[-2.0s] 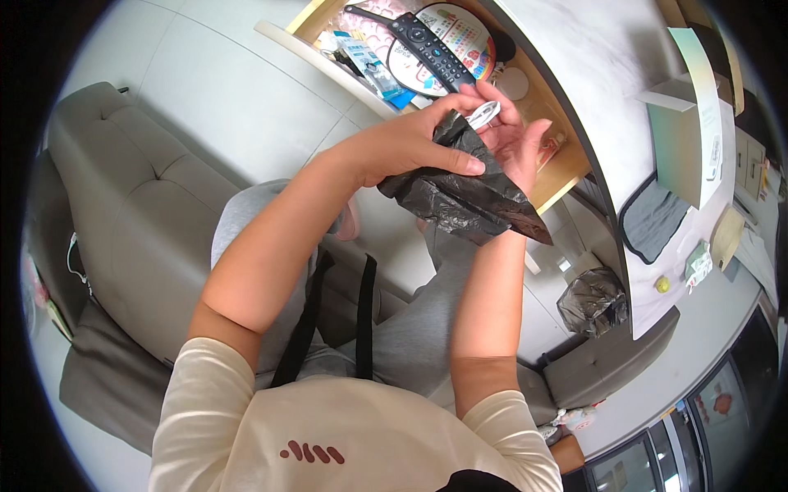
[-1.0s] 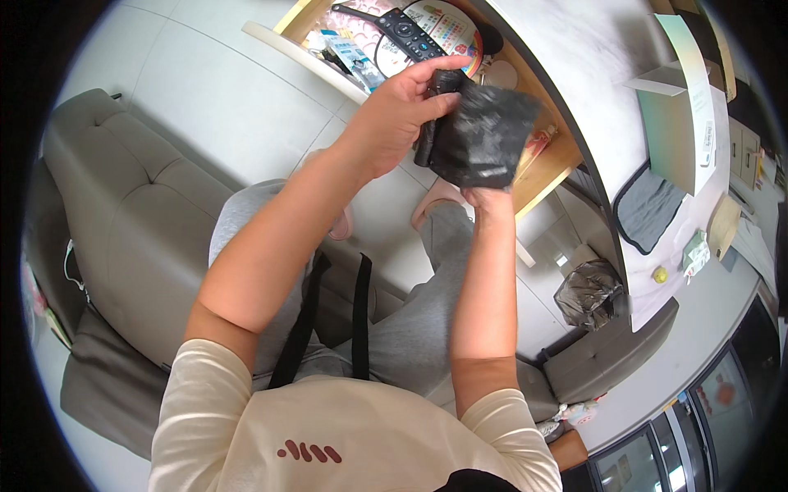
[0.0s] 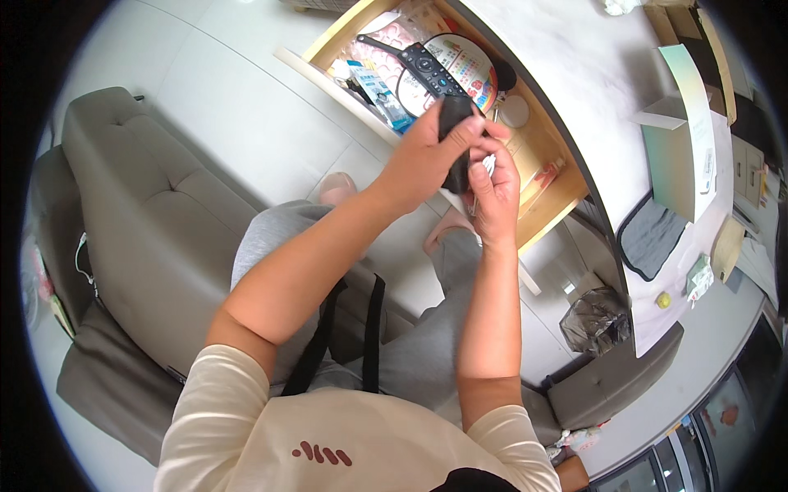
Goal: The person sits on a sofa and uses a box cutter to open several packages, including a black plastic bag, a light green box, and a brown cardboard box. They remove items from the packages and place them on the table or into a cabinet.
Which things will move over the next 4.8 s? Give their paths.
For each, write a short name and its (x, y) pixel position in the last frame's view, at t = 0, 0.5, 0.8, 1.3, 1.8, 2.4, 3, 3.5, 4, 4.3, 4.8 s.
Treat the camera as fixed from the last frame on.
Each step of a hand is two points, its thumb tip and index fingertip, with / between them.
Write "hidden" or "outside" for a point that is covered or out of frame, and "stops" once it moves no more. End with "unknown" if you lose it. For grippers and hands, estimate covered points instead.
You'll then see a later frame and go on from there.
black plastic bag roll: (456, 141) (454, 125) (446, 124) (361, 88) (381, 103) (415, 117) (635, 99) (449, 264) (355, 333) (348, 339) (335, 355)
coiled white cable: (488, 167) (489, 164) (482, 167) (399, 203) (435, 139) (613, 222) (668, 218) (594, 407) (465, 420) stops
wooden drawer: (437, 123) (437, 123) (437, 123) (437, 123) (479, 93) (495, 236) stops
light green box: (680, 150) (680, 150) (680, 150) (680, 150) (680, 150) (680, 150) (673, 131) (569, 283) (435, 348) (432, 343) (423, 359)
left hand: (475, 117)/(484, 120) (471, 115)/(467, 93) (451, 100)/(451, 89) (355, 41)/(361, 71) (403, 61)/(387, 82) (439, 78)/(420, 95) (680, 112)/(653, 98) (510, 219)/(504, 236) (390, 320)/(379, 324) (381, 329)/(379, 329) (367, 361)/(367, 342)
right hand: (460, 166)/(469, 146) (466, 159)/(471, 142) (446, 163)/(463, 145) (381, 208)/(388, 187) (421, 138)/(444, 108) (605, 191)/(627, 194) (690, 190)/(679, 183) (591, 425)/(639, 357) (446, 422)/(464, 396) (443, 420)/(466, 392) (426, 425)/(489, 385)

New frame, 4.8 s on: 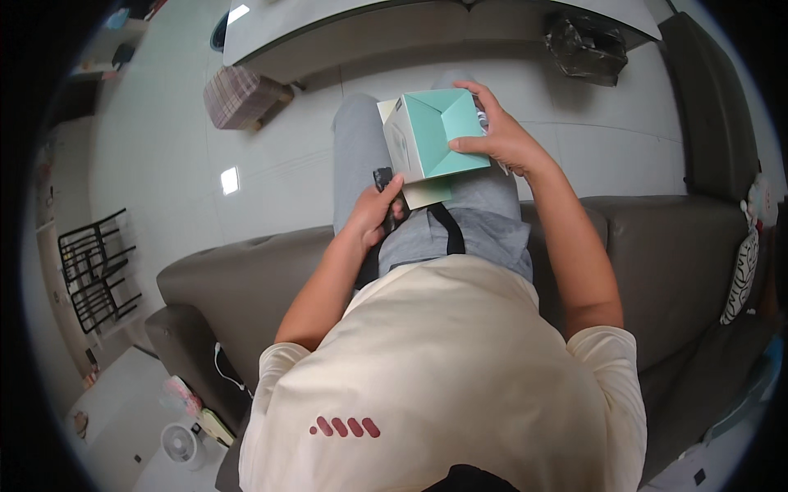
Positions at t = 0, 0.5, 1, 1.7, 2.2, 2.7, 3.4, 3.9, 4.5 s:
black plastic bag roll: (387, 200) (392, 131) (398, 126) (407, 123) (414, 107) (403, 84) (426, 85) (425, 83) (455, 103)
coiled white cable: (483, 121) (461, 127) hidden hidden (497, 159) hidden hidden (488, 175) (489, 191)
light green box: (431, 138) (422, 142) (424, 140) (427, 135) (419, 144) (410, 151) (429, 147) (422, 149) (426, 169)
left hand: (400, 176)/(404, 178) (419, 144)/(388, 91) (402, 144)/(394, 96) (416, 133)/(402, 97) (400, 112)/(397, 102) (419, 88)/(400, 105) (440, 92)/(427, 105) (447, 90)/(433, 102) (478, 123)/(446, 131)
right hand: (452, 147)/(456, 85) (429, 153)/(444, 100) (434, 149)/(452, 89) (460, 128)/(452, 87) (461, 113)/(456, 86) (459, 182)/(425, 144) (481, 174)/(468, 150) (450, 173)/(465, 166) (445, 177)/(452, 142)

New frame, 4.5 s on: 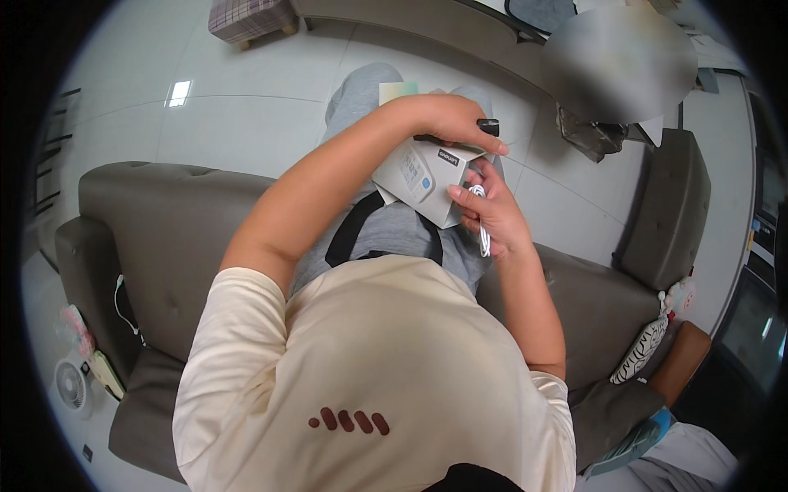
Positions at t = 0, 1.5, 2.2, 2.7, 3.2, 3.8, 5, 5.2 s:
black plastic bag roll: (485, 127) (379, 66) (404, 133) (383, 140) (415, 93) (399, 12) outside outside
coiled white cable: (481, 219) (490, 191) (421, 206) (445, 187) (475, 145) (473, 53) outside outside
light green box: (428, 172) (451, 106) (389, 127) (388, 124) (448, 63) (459, 8) outside outside
left hand: (499, 156)/(460, 146) (414, 94)/(414, 81) (412, 148)/(419, 112) (393, 148)/(399, 123) (409, 98)/(428, 75) outside/(415, 1) outside outside
right hand: (452, 191)/(462, 158) (495, 130)/(495, 123) (421, 154)/(419, 163) (446, 133)/(442, 137) (506, 101)/(496, 102) (499, 21)/(485, 24) outside outside

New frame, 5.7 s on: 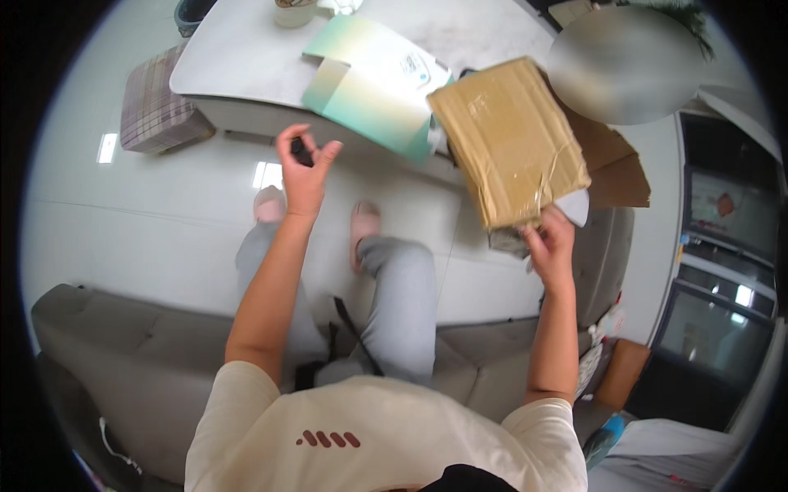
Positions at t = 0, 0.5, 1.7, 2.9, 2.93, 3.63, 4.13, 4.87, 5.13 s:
black plastic bag roll: (302, 151) (301, 392) (386, 422) (366, 403) (373, 411) (356, 388) (317, 394) (292, 435) (283, 434)
coiled white cable: (456, 196) (427, 401) hidden (445, 438) (445, 441) (430, 438) hidden hidden hidden
brown cardboard box: (517, 145) (374, 406) (423, 430) (436, 435) (439, 439) (420, 422) (391, 421) (368, 416) (365, 408)
left hand: (339, 146)/(309, 129) (321, 440)/(347, 359) (384, 442)/(417, 391) (371, 424)/(407, 373) (380, 428)/(415, 381) (379, 403)/(353, 386) (358, 411)/(344, 366) (321, 445)/(304, 424) (316, 439)/(301, 422)
right hand: (517, 221)/(526, 220) (389, 388)/(385, 381) (421, 399)/(427, 396) (460, 409)/(450, 407) (458, 413)/(448, 410) (443, 408)/(436, 401) (381, 430)/(377, 417) (392, 373)/(403, 360) (415, 358)/(420, 347)

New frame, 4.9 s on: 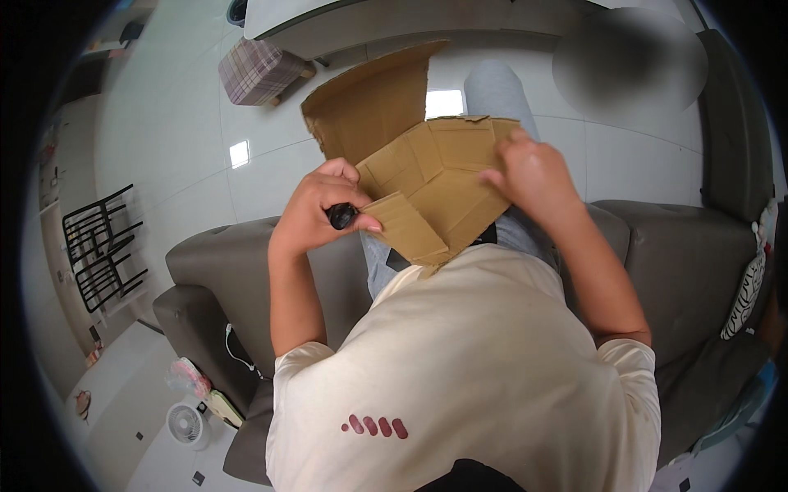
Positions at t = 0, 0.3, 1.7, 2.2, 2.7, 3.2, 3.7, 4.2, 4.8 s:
black plastic bag roll: (341, 215) (332, 214) (370, 145) (354, 142) (406, 140) (421, 138) (405, 152) (389, 167) (394, 166)
coiled white cable: hidden hidden (568, 139) (538, 159) (509, 177) (499, 171) (500, 173) (500, 173) (514, 198)
brown cardboard box: (425, 178) (424, 172) (465, 140) (427, 154) (451, 178) (457, 177) (457, 180) (454, 172) (444, 168)
left hand: (379, 237)/(361, 207) (373, 229)/(358, 206) (393, 162)/(377, 137) (384, 169)/(365, 141) (418, 177)/(416, 130) (428, 164)/(424, 136) (428, 152)/(419, 141) (431, 133)/(427, 125) (441, 111)/(437, 107)
right hand: (493, 176)/(503, 157) (527, 166)/(526, 147) (537, 124)/(535, 113) (500, 122)/(513, 92) (428, 142)/(444, 137) (431, 132)/(454, 133) (432, 129)/(456, 134) (438, 116)/(447, 109) (442, 137)/(445, 132)

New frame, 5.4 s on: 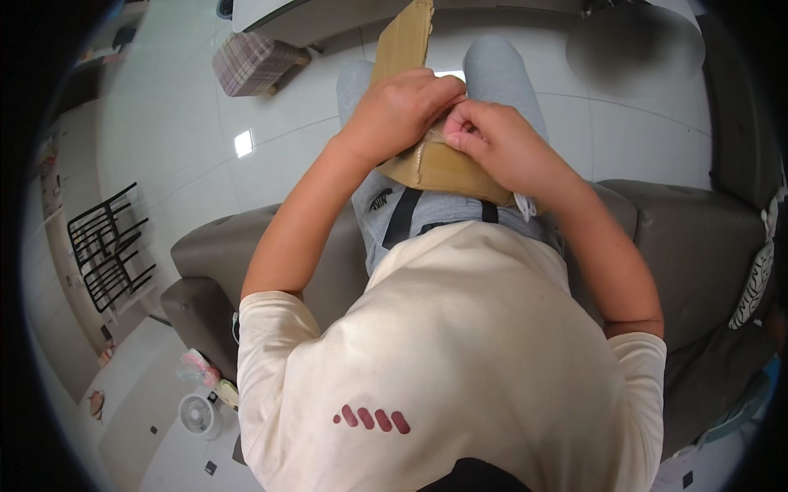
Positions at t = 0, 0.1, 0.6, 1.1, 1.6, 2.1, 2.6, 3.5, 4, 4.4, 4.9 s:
black plastic bag roll: hidden hidden hidden hidden hidden (440, 99) (415, 127) (386, 131) (315, 141) (281, 141) (245, 143)
coiled white cable: (526, 205) (520, 196) (528, 212) (535, 228) (528, 214) (520, 197) (499, 190) hidden hidden (543, 206) (554, 208)
brown cardboard box: (437, 154) (436, 147) (434, 144) (439, 144) (443, 145) (457, 124) (438, 114) (446, 123) (437, 126) (455, 126) (481, 118)
strip of packing tape: hidden hidden (439, 122) (446, 137) (448, 145) (474, 145) (427, 121) (423, 123) (359, 125) (336, 124) (280, 114)
left hand: (449, 99)/(451, 92) (446, 95)/(447, 89) (448, 92)/(447, 87) (454, 100)/(459, 94) (463, 102)/(465, 95) (444, 109)/(436, 75) (454, 154)/(438, 111) (394, 112)/(401, 107) (312, 119)/(316, 126) (276, 124)/(280, 128) (239, 127)/(246, 130)
right hand: (454, 135)/(455, 134) (456, 133)/(453, 125) (458, 130)/(462, 123) (465, 153)/(483, 147) (461, 162)/(475, 166) (474, 126)/(486, 155) (432, 84)/(441, 129) (434, 155)/(434, 104) (478, 152)/(478, 131) (521, 159)/(515, 148) (556, 155)/(549, 145)

